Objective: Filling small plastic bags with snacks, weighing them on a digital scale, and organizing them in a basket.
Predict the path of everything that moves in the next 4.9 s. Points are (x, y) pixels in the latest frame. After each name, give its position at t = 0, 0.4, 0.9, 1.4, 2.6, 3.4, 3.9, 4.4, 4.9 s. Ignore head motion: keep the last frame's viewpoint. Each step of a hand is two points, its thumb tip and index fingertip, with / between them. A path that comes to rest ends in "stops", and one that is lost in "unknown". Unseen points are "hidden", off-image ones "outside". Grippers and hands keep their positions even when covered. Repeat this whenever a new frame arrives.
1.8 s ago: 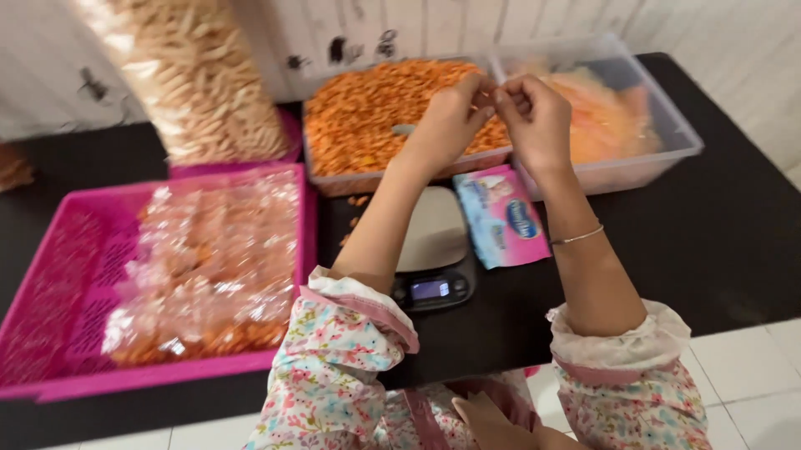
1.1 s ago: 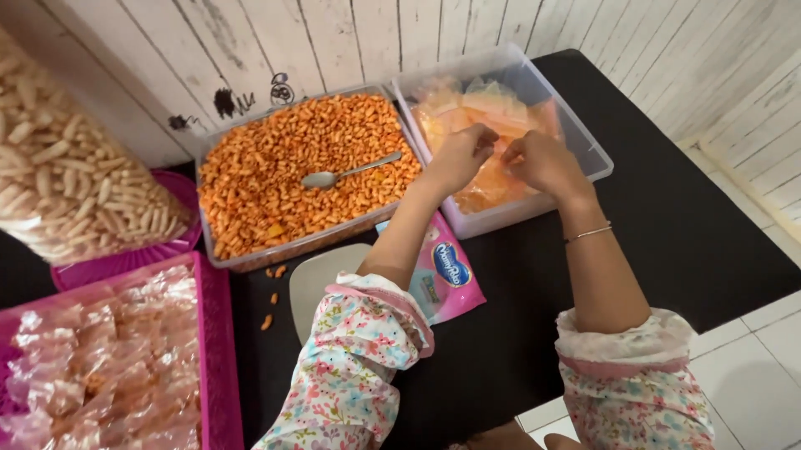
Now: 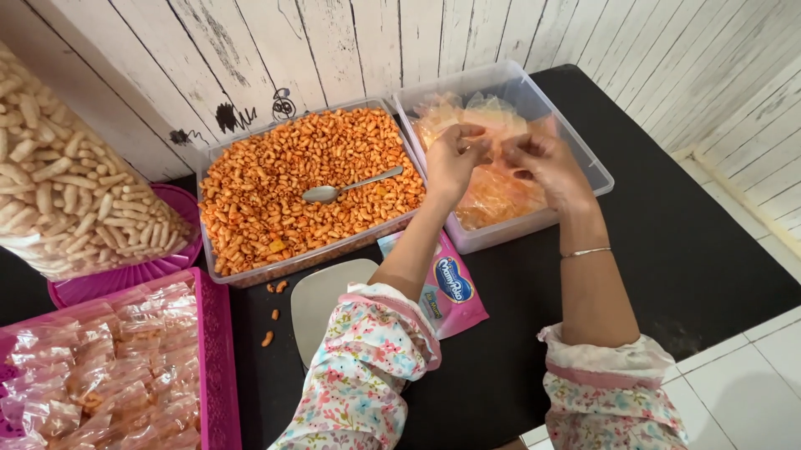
small clear zip bag: (497, 146) (472, 141) (365, 159) (303, 170) (293, 180) (293, 192) (281, 186) (286, 186) (287, 186)
metal spoon: (349, 186) (349, 186) (349, 186) (349, 186) (349, 186) (349, 186) (349, 184) (339, 173) (372, 141)
left hand: (487, 140)/(479, 129) (454, 125)/(460, 125) (355, 154)/(357, 160) (282, 168)/(293, 171) (282, 178)/(271, 169) (320, 211)/(298, 175) (310, 200)/(279, 177) stops
right hand: (503, 148)/(506, 145) (483, 130)/(484, 131) (372, 146)/(377, 143) (309, 159)/(309, 157) (301, 176)/(298, 168) (298, 192)/(309, 184) (370, 180)/(376, 178) (348, 171)/(351, 166) (383, 105)/(377, 100)

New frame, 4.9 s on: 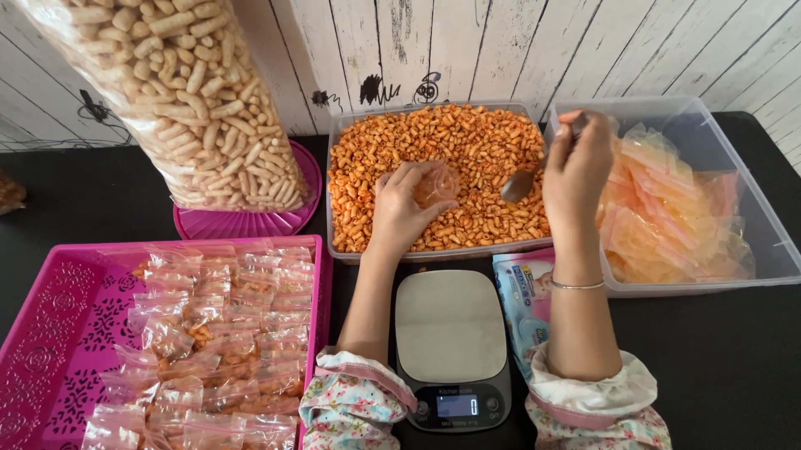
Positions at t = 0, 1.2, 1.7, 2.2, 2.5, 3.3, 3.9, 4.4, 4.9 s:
small clear zip bag: (437, 185) (435, 182) (432, 181) (406, 168) (400, 172) (408, 172) (410, 173) (414, 173) (428, 176)
metal spoon: (542, 160) (534, 155) (480, 161) (514, 138) (493, 167) (494, 168) (481, 183) (475, 189) (527, 159)
left hand: (457, 209)/(436, 173) (452, 198)/(429, 167) (451, 197)/(429, 166) (432, 169)/(400, 150) (421, 168)/(396, 146) (437, 176)/(404, 144) (432, 173)/(402, 142) (434, 177)/(403, 144) (451, 188)/(422, 148)
right hand: (573, 126)/(568, 119) (574, 134)/(575, 130) (503, 139)/(506, 137) (559, 141)/(568, 133) (527, 136)/(527, 133) (520, 142)/(519, 144) (508, 154)/(505, 154) (494, 164)/(491, 161) (572, 139)/(574, 132)

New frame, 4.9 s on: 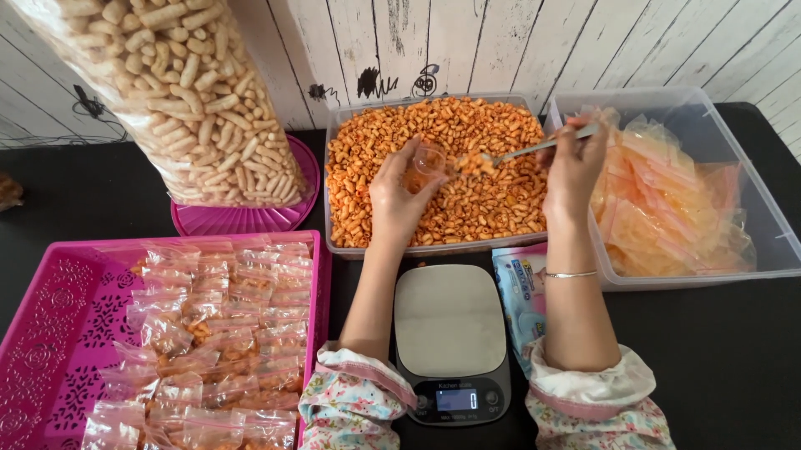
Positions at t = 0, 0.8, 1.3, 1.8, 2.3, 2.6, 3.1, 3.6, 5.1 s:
small clear zip bag: (425, 167) (431, 173) (422, 171) (403, 168) (424, 176) (430, 178) (442, 176) (442, 186) (448, 174)
metal spoon: (526, 150) (460, 157) (485, 142) (475, 192) hidden hidden hidden hidden hidden
left hand: (449, 179)/(418, 139) (449, 178)/(420, 141) (446, 174)/(419, 141) (432, 164)/(410, 145) (442, 164)/(414, 141) (446, 163)/(418, 138) (441, 178)/(418, 149) (441, 181)/(423, 164) (462, 195)/(446, 179)
right hand: (571, 128)/(573, 121) (482, 139)/(481, 135) (521, 132)/(529, 125) (493, 178)/(513, 160) (422, 211)/(436, 176) (431, 193)/(436, 174) (447, 178)/(447, 169) (442, 179)/(444, 178) (466, 149)/(458, 157)

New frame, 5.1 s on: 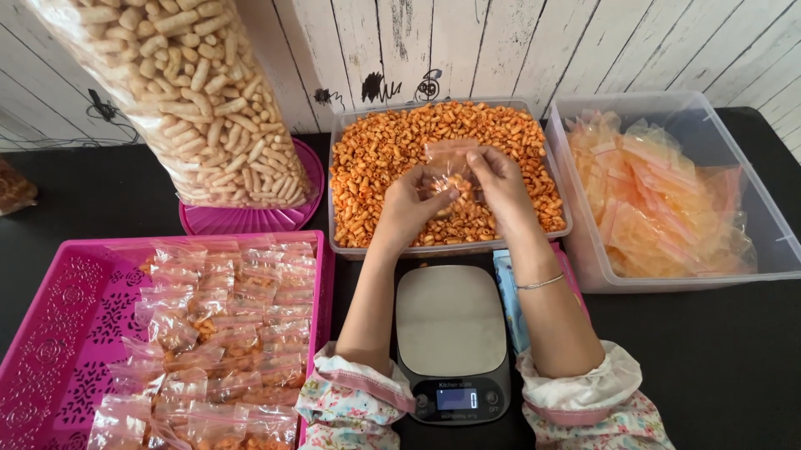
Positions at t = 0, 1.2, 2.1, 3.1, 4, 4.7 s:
small clear zip bag: (451, 175) (457, 258) (442, 326) (442, 342) (450, 333) (449, 347)
left hand: (465, 196)/(449, 181) (458, 250)/(445, 244) (427, 309)/(418, 288) (407, 313)/(389, 312) (438, 320)/(424, 303) (438, 327)/(435, 323)
right hand: (468, 151)/(460, 159) (464, 276)/(475, 245) (453, 304)/(458, 290) (489, 287)/(495, 273) (471, 301)/(474, 290) (481, 330)/(482, 321)

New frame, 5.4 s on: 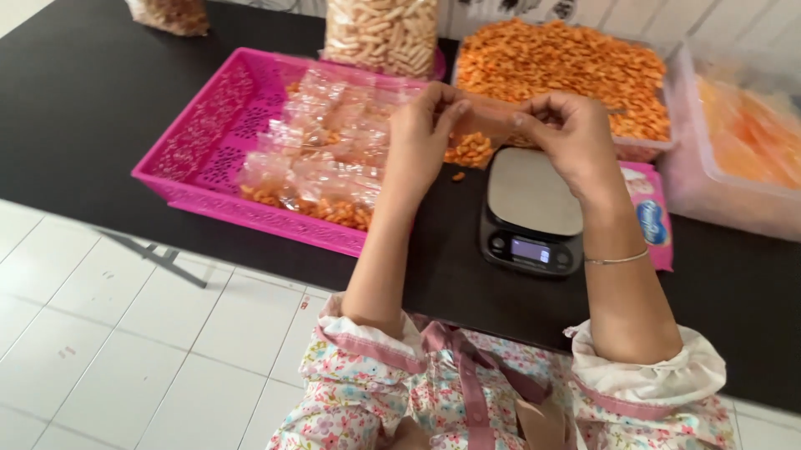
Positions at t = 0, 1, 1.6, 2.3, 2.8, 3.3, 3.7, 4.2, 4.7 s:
small clear zip bag: (476, 132) (276, 76) (292, 94) (293, 91) (294, 88) (293, 80) stops
left hand: (462, 104)/(461, 104) (247, 42)/(245, 47) (275, 66)/(276, 74) (284, 73)/(278, 54) (277, 61)/(279, 49) (275, 53)/(276, 32) (384, 7)/(380, 7) (635, 67)/(629, 67) (752, 118)/(754, 113)
right hand: (509, 117)/(515, 120) (287, 68)/(291, 61) (304, 86)/(310, 82) (304, 76)/(307, 72) (303, 75)/(308, 68) (307, 53)/(310, 45) (392, 17)/(396, 10) (653, 70)/(662, 71) (754, 135)/(761, 134)

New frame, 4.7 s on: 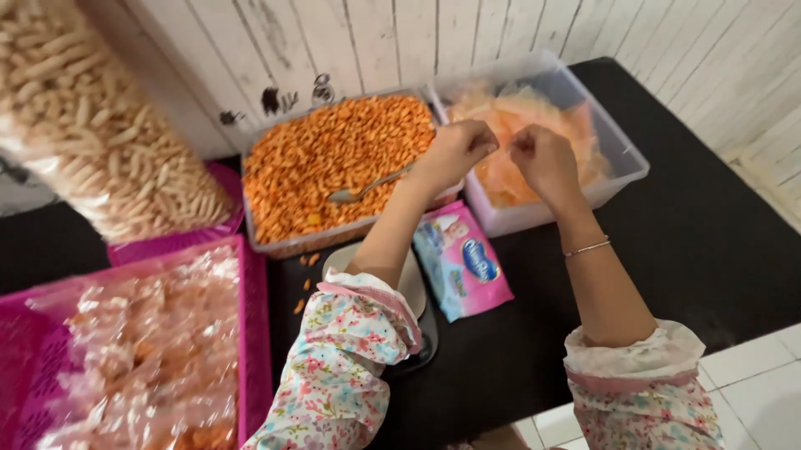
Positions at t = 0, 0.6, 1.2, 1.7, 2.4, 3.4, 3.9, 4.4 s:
small clear zip bag: hidden hidden (543, 124) (562, 107) (560, 93) (494, 106) (350, 157) (324, 159)
left hand: (495, 148)/(495, 142) (513, 147)/(510, 121) (508, 168)/(504, 150) (501, 165)/(506, 165) (516, 185)/(515, 116) (464, 121)/(462, 117) (335, 127)/(331, 125) (297, 139)/(298, 141)
right hand: (510, 150)/(515, 145) (511, 145)/(515, 137) (531, 120)/(533, 115) (584, 103)/(587, 100) (571, 105)/(576, 99) (511, 88)/(511, 85) (349, 132)/(345, 125) (339, 157)/(340, 156)

